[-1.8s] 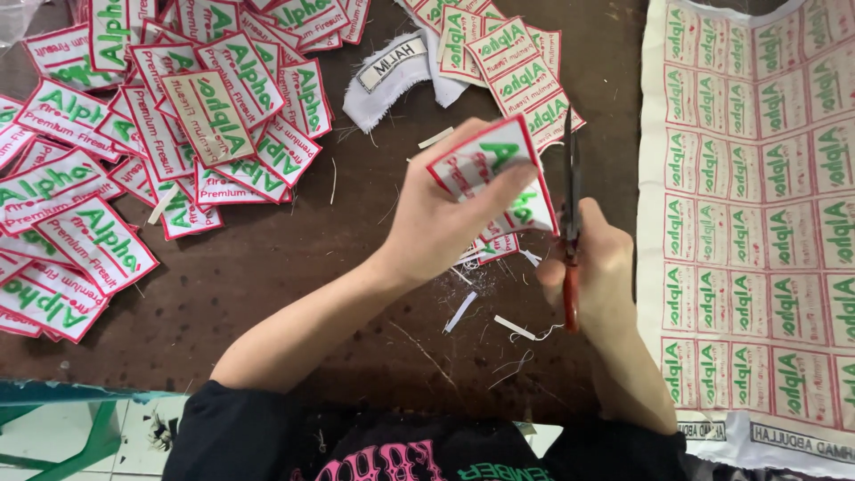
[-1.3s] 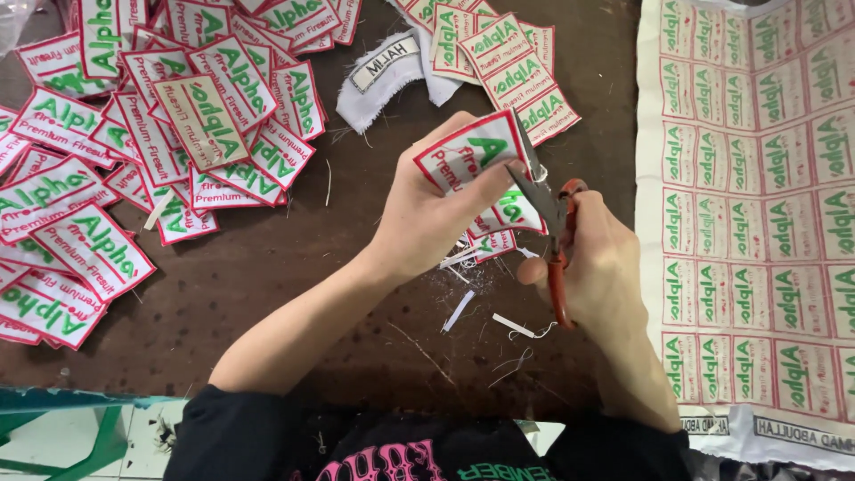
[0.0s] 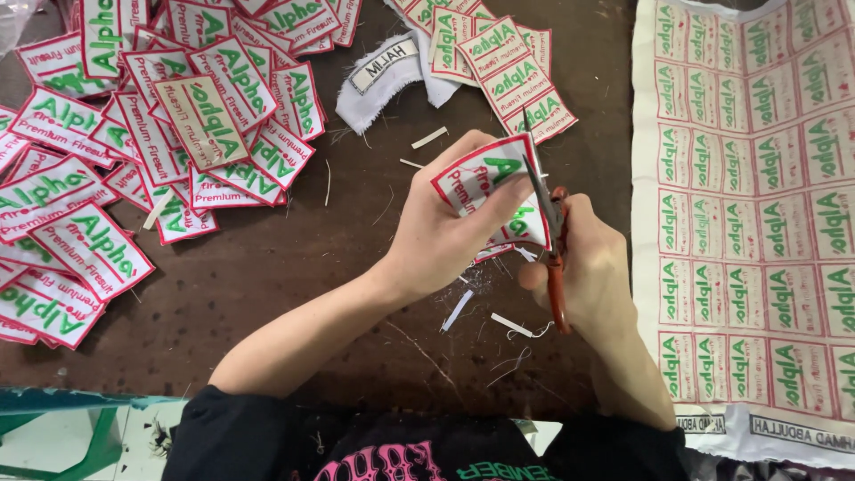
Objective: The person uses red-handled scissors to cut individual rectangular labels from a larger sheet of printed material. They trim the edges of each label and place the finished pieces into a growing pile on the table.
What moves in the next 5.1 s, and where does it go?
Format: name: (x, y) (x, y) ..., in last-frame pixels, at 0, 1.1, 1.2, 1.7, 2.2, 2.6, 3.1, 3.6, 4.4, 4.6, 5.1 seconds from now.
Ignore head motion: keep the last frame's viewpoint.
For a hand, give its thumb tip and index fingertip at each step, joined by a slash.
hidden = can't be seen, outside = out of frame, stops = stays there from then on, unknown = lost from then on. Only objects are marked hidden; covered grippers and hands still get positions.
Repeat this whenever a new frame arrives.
red-handled scissors: (550, 227) (548, 223) (549, 223) (556, 234) (566, 234) (607, 233) (621, 254) (587, 266) (598, 260) (612, 248) (590, 214)
white Alpha label with red border: (497, 190) (490, 190) (493, 194) (503, 207) (497, 201) (513, 228) (248, 102) (235, 109) stops
white Alpha label with red border: (490, 250) (490, 250) (490, 250) (490, 250) (490, 250) (490, 250) (490, 250) (490, 250) (545, 174) (558, 183) (523, 193)
left hand: (528, 180)/(516, 186) (513, 168)/(510, 166) (519, 173)/(516, 174) (530, 184)/(524, 187) (522, 175)/(512, 172) (540, 194)/(532, 192) (253, 82)/(219, 64) (449, 208)/(461, 187) (485, 146)/(482, 173) (499, 168)/(484, 193) (518, 206)/(524, 213)
right hand: (534, 257)/(557, 236) (503, 262)/(557, 223) (507, 260)/(560, 230) (541, 252)/(554, 254) (535, 260)/(546, 219) (546, 252)/(549, 237) (595, 266)/(588, 288) (561, 269)/(592, 284) (577, 264)/(594, 262) (595, 260)/(577, 262) (536, 224)/(539, 240)

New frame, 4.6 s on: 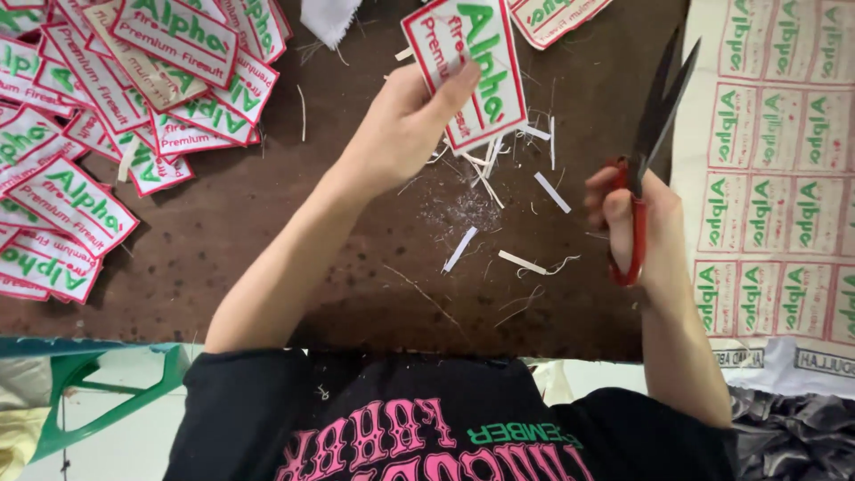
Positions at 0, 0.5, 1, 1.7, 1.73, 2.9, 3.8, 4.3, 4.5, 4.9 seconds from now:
red-handled scissors: (636, 167) (596, 124) (566, 147) (544, 144) (543, 145) (531, 145) stops
white Alpha label with red border: (466, 72) (410, 97) hidden outside outside hidden hidden hidden hidden hidden
left hand: (475, 70)/(462, 108) (493, 121)/(505, 130) (425, 64)/(473, 77) (441, 83)/(419, 135) (440, 82)/(414, 140) (453, 101)/(451, 129) (454, 99)/(455, 77) (436, 83)/(435, 76) (446, 93)/(450, 77) (461, 105)/(465, 83)
right hand: (611, 184)/(592, 187) (525, 144)/(530, 165) (523, 177)/(542, 148) (498, 207)/(568, 159) (495, 206)/(569, 160) (497, 205)/(549, 168) (493, 200)/(554, 178) (489, 218)/(537, 155) (493, 218)/(535, 153) (487, 214)/(542, 166)

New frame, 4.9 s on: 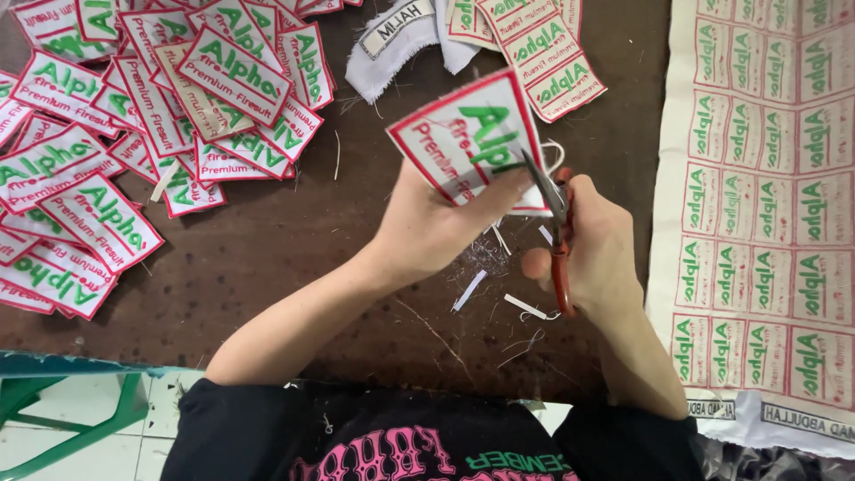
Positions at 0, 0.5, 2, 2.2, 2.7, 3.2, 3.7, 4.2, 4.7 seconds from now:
white Alpha label with red border: (474, 144) (476, 146) (481, 173) (476, 172) (475, 163) (491, 182) (484, 187) (490, 200) (481, 191)
left hand: (527, 173)/(532, 158) (529, 173)/(539, 162) (524, 174)/(532, 171) (517, 172)/(508, 166) (508, 155)/(501, 158) (523, 174)/(523, 167) (513, 170)/(508, 154) (517, 174)/(515, 171) (505, 160)/(503, 156)
right hand: (525, 261)/(564, 224) (531, 267)/(552, 208) (510, 244)/(559, 231) (508, 254)/(559, 226) (522, 265)/(556, 221) (526, 260)/(557, 221) (528, 244)/(554, 236) (518, 260)/(557, 230) (513, 266)/(556, 224)

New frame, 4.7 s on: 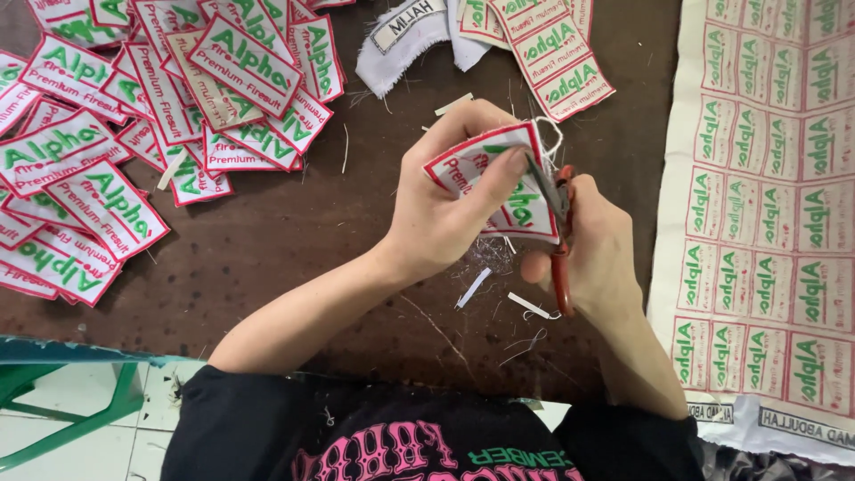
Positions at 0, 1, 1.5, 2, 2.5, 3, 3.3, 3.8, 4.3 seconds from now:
red-handled scissors: (558, 210) (562, 210) (561, 210) (626, 200) (606, 234) (596, 218) (640, 231) (628, 248) (634, 261)
white Alpha label with red border: (497, 183) (511, 202) (514, 214) (513, 186) (522, 240) (542, 213) (523, 163) (534, 220) (529, 216)
left hand: (523, 152)/(520, 148) (545, 180)/(543, 176) (548, 192)/(549, 190) (534, 152)/(546, 153) (548, 213)/(551, 151) (535, 222)/(526, 201) (507, 167)/(513, 163) (548, 212)/(525, 231) (536, 211)/(564, 215)
right hand: (523, 261)/(565, 222) (515, 253)/(566, 224) (514, 255)/(551, 211) (563, 223)/(560, 177) (554, 226)/(561, 237) (551, 243)/(572, 219) (612, 274)/(626, 220) (587, 278)/(653, 245) (591, 285)/(659, 267)

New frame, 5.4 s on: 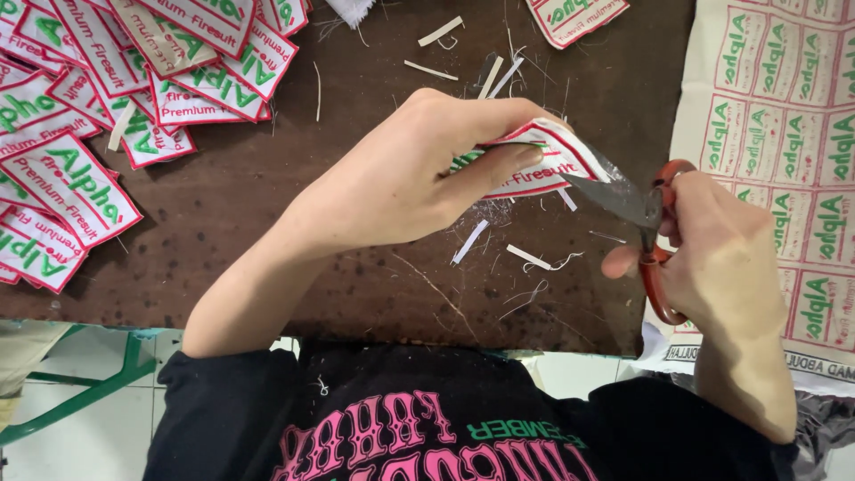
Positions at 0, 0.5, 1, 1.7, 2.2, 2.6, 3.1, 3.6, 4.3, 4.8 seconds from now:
red-handled scissors: (641, 208) (642, 205) (630, 203) (625, 197) (617, 194) (606, 191) (599, 189) (596, 191) (584, 191) (571, 193)
white Alpha label with red border: (525, 159) (523, 154) (525, 157) (526, 159) (528, 169) (527, 176) (527, 186) (524, 183) (521, 205) (510, 205)
left hand: (534, 150)/(567, 155) (534, 142)/(533, 162) (541, 147)/(500, 170) (543, 153)/(492, 169) (544, 156)/(506, 176) (544, 156)/(524, 177) (545, 175)/(513, 192) (537, 167)/(509, 194) (543, 191)/(510, 208) (527, 191)/(486, 205)
right hand: (662, 250)/(663, 218) (598, 247)/(669, 220) (631, 252)/(654, 212) (608, 244)/(657, 219) (586, 235)/(643, 213) (628, 239)/(620, 202) (599, 225)/(629, 208) (557, 239)/(615, 192) (582, 233)/(605, 203) (578, 233)/(585, 204)

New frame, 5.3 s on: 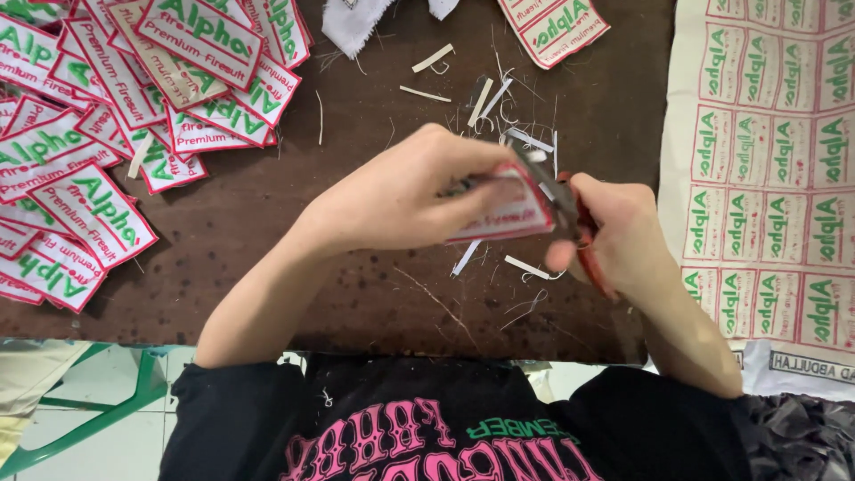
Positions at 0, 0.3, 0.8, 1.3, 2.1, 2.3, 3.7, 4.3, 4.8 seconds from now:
red-handled scissors: (564, 207) (643, 168) (615, 160) (599, 147) (583, 143) (582, 142) (569, 138) (559, 130) (553, 129)
white Alpha label with red border: (497, 204) (506, 156) (508, 162) (391, 10) outside outside (394, 2) (406, 14) (421, 31)
left hand: (514, 183)/(488, 198) (509, 112)/(543, 100) (539, 153)/(532, 122) (448, 28)/(461, 39) (469, 53)/(473, 48) (470, 55)/(475, 47) (467, 56)/(469, 57) (474, 67)/(480, 75) (486, 81)/(484, 86)
right hand: (577, 246)/(580, 232) (589, 199)/(560, 170) (536, 172)/(535, 155) (559, 183)/(595, 156) (556, 182)/(594, 142) (548, 181)/(595, 134) (529, 169)/(597, 169) (523, 161)/(578, 164) (524, 178)/(576, 165)

